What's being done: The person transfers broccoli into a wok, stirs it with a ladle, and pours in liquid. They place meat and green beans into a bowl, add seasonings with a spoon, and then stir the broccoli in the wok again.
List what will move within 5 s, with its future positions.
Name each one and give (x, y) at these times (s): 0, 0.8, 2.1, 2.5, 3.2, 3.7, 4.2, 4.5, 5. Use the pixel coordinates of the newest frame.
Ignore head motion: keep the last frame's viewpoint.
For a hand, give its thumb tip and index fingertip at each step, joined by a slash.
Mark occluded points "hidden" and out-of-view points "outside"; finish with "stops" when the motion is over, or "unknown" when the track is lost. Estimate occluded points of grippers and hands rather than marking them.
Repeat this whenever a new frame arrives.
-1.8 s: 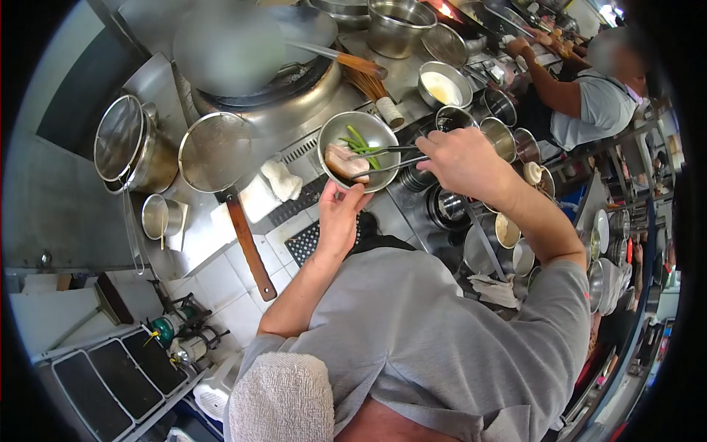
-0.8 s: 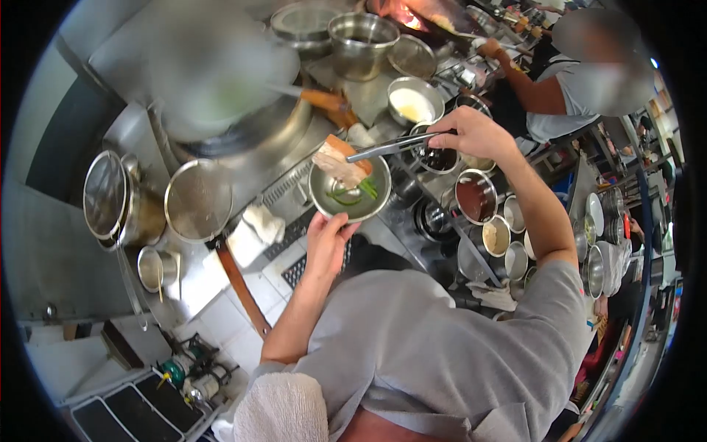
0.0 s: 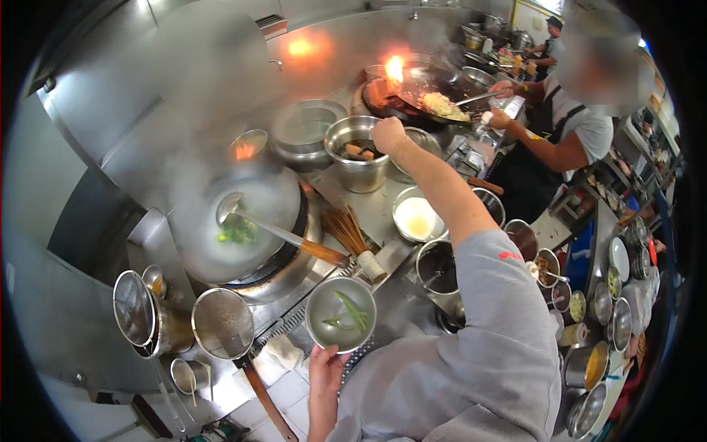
small steel bowl with green beans: (340, 314) (365, 359) outside stops
metal tongs: (403, 313) (431, 364) outside (300, 426) (193, 389) hidden hidden hidden (183, 396)
metal ladle with wooden handle: (278, 232) (278, 232) (278, 232) (278, 232) (278, 232) (288, 236) (266, 231) (293, 236) (301, 240)
left hand: (335, 349)/(331, 332) (343, 391)/(348, 376) outside (331, 419)/(327, 417) (190, 397)/(180, 391) (245, 404)/(227, 398) (261, 391)/(246, 381) (263, 381)/(253, 366) (277, 363)/(259, 343)
right hand: (379, 138)/(382, 139) (446, 382)/(451, 371) outside outside/(416, 424) (342, 385)/(333, 364) (316, 252)/(320, 242) (293, 257)/(291, 250) (319, 259)/(318, 255) (354, 264)/(333, 238)

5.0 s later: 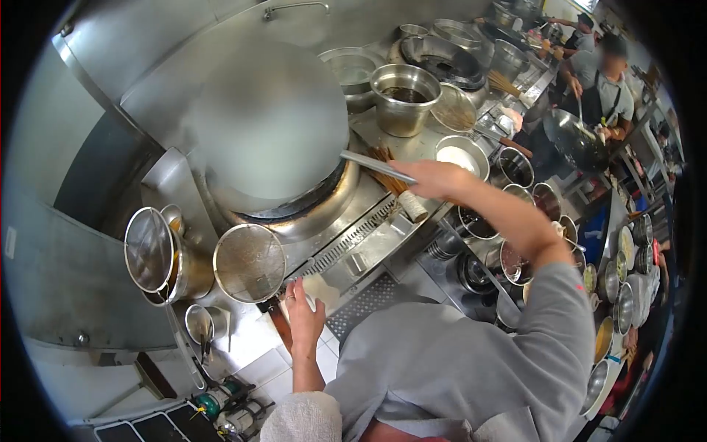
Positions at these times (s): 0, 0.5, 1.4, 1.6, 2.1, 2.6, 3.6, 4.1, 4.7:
metal ladle with wooden handle: (365, 161) (322, 166) hidden hidden hidden (332, 167) stops
left hand: (316, 301)/(298, 279) (325, 302)/(310, 280) (465, 355)/(472, 341) (477, 386)/(483, 373) (469, 403)/(479, 395) (442, 399)/(450, 388) (466, 392)/(472, 378) (464, 380)/(469, 367) (459, 373)/(463, 361)
right hand: (416, 190)/(394, 164) (337, 188)/(336, 179) (498, 371)/(501, 362) (509, 383)/(512, 374) (484, 417)/(488, 411) unknown

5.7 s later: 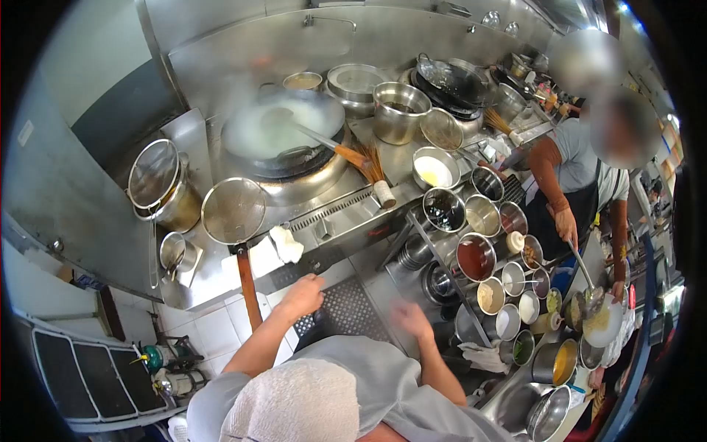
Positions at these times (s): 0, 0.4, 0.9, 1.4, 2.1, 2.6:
folded white cloth: (286, 244) (286, 244) (286, 244) (282, 241) (267, 251) (257, 245)
left hand: (320, 294)/(323, 286) (291, 278)/(292, 267) (266, 263)/(258, 248) (289, 239)/(267, 235) (251, 243)/(268, 227) (241, 239)/(268, 226)
right hand: (394, 312)/(393, 303) (341, 142)/(340, 132) (334, 150)/(330, 135) (338, 150)/(334, 140) (320, 136)/(316, 135) (342, 154)/(332, 143)

